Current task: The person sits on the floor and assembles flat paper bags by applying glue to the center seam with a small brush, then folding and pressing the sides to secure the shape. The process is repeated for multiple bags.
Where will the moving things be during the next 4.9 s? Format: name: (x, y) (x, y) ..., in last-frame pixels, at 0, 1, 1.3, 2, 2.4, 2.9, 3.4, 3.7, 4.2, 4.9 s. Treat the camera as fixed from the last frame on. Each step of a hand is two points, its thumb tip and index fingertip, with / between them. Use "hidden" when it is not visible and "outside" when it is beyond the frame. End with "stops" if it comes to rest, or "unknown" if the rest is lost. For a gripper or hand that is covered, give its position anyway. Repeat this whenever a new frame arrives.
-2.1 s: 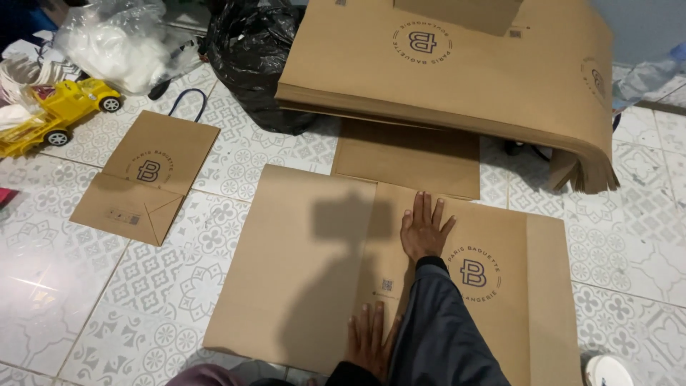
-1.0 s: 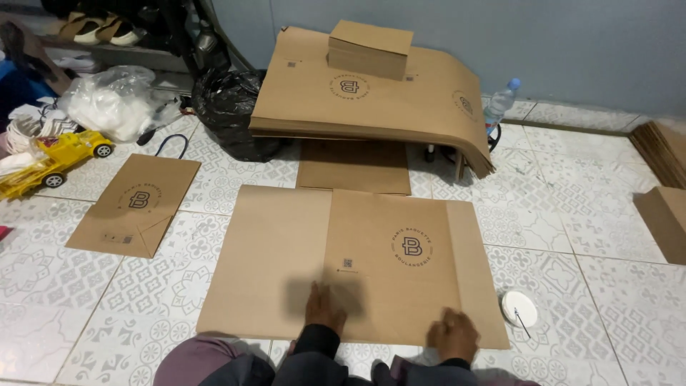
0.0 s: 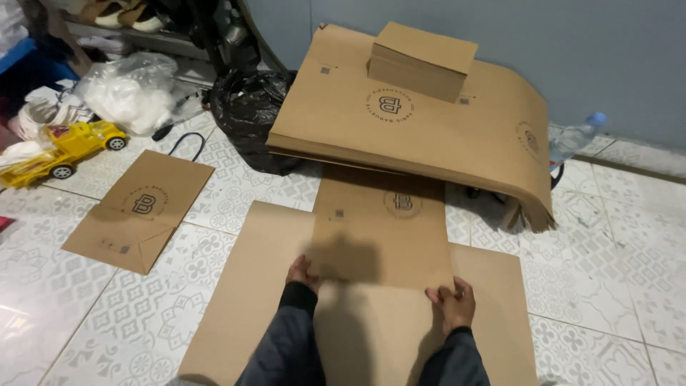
folded brown paper bag with logo: (383, 225) (382, 192) stops
brown paper bag sheet with logo: (362, 316) (362, 316) (362, 316) (366, 303) (361, 308) (357, 299) (343, 300) (345, 300) (350, 303) (355, 301)
left hand: (301, 255)/(305, 254) (309, 195)/(302, 191) (338, 291)/(333, 273) outside/(378, 375) outside/(365, 364) (324, 328)/(320, 302) (306, 319)/(298, 297) (309, 321)/(301, 299) (314, 325)/(307, 300) (356, 307)/(339, 272)
right hand: (442, 288)/(453, 280) (452, 260)/(459, 251) (488, 356)/(488, 345) outside outside (391, 351)/(394, 331) (377, 314)/(399, 291) (378, 314)/(399, 292) (383, 314)/(402, 294) (392, 306)/(405, 291)

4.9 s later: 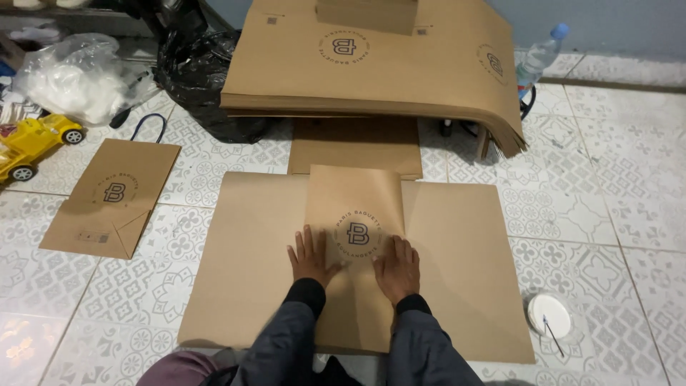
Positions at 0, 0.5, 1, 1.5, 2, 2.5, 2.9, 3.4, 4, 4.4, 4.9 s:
brown paper bag sheet with logo: (345, 259) (349, 260) (349, 262) (352, 259) (367, 270) (377, 277) stops
left hand: (342, 262)/(321, 231) (345, 262)/(322, 231) (345, 261)/(321, 230) (334, 198)/(318, 180) (353, 216)/(337, 190) (366, 219)/(349, 196) stops
right hand: (376, 254)/(389, 239) (381, 212)/(395, 199) (377, 197)/(391, 184) (376, 198)/(390, 183) (406, 229)/(419, 208) (389, 211)/(392, 195) (389, 211)/(392, 195) (404, 215)/(424, 200) (406, 215)/(428, 202) (405, 212)/(427, 201) (410, 216)/(431, 204)

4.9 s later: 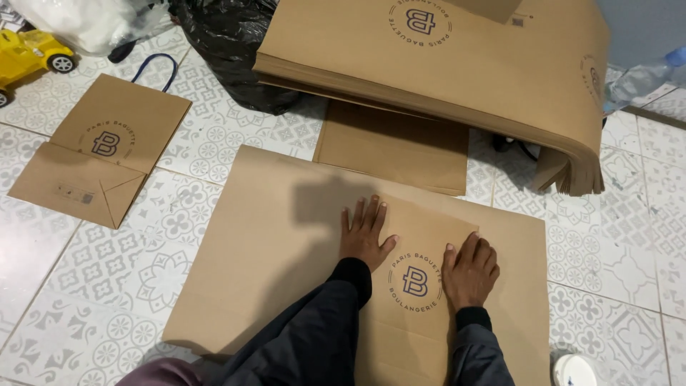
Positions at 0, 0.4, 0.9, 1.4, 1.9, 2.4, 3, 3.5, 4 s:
left hand: (397, 238)/(384, 204) (398, 238)/(384, 205) (397, 239)/(385, 205) (397, 240)/(386, 205) (398, 240)/(385, 206) (397, 240)/(383, 206) (373, 318)/(359, 279) (376, 314)/(360, 271) (377, 309)/(364, 272)
right hand: (450, 245)/(475, 234) (452, 244)/(475, 233) (491, 269)/(494, 245) (451, 262)/(468, 244) (457, 245)/(472, 229) (456, 278)/(467, 255) (461, 279)/(472, 255) (455, 280)/(463, 260) (454, 362)/(464, 335)

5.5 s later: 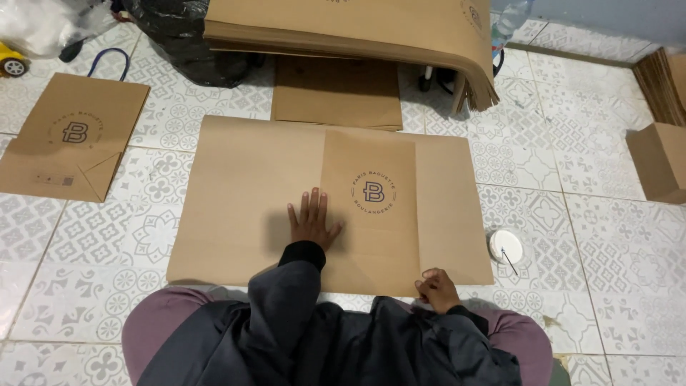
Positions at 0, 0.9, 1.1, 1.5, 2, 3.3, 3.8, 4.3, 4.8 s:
left hand: (340, 223)/(325, 194) (276, 224)/(244, 206) (249, 223)/(218, 210) (240, 219)/(221, 211) (239, 215)/(241, 204) (247, 187)/(256, 185) (299, 195)/(295, 180) (314, 205)/(300, 185) (314, 174)/(297, 150)
right hand: (416, 283)/(425, 277) (356, 253)/(366, 226) (357, 252)/(368, 225) (357, 250)/(368, 225) (362, 246)/(372, 222) (305, 268)/(287, 242) (310, 266)/(301, 240) (333, 217)/(330, 204) (332, 220)/(330, 204)

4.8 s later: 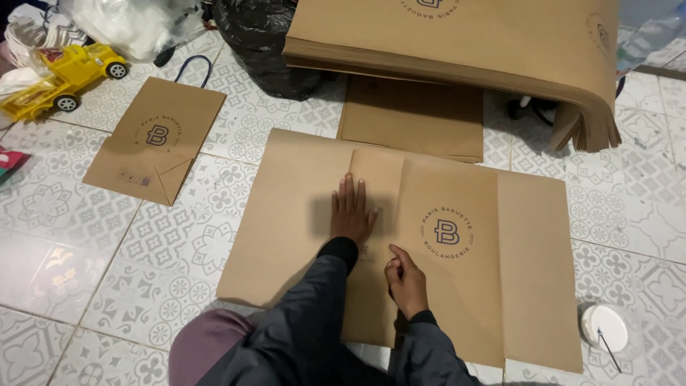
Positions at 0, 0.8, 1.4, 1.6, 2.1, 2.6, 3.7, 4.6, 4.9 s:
left hand: (377, 209)/(362, 181) (382, 186)/(363, 158) (380, 184)/(366, 156) (384, 185)/(370, 154) (389, 188)/(369, 154) (389, 186)/(370, 154) (403, 193)/(389, 162) stops
right hand: (392, 266)/(392, 247) (391, 262)/(390, 244) (390, 261)/(389, 244) (391, 251)/(392, 235) (378, 224)/(400, 201) (378, 226)/(399, 202) (451, 211)/(466, 190) (469, 207)/(489, 190) (401, 275)/(401, 241)

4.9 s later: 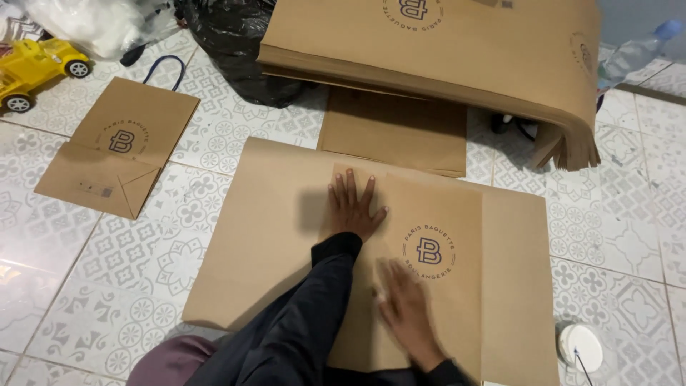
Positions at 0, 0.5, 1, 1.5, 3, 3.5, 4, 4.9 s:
brown paper bag sheet with logo: (405, 268) (401, 276) (400, 279) (397, 281) (397, 279) (396, 276) (395, 276) (401, 268)
left hand: (387, 209)/(372, 176) (341, 244)/(335, 214) (334, 282)/(324, 253) (334, 284)/(322, 254) (339, 354)/(306, 325) (327, 380)/(319, 349) (339, 306)/(306, 281) (352, 213)/(336, 183)
right hand: (382, 299)/(382, 263) (351, 329)/(358, 291) (344, 341)/(355, 295) (344, 344)/(355, 296) (349, 342)/(357, 294) (349, 335)/(357, 290) (346, 332)/(355, 288) (349, 330)/(358, 285)

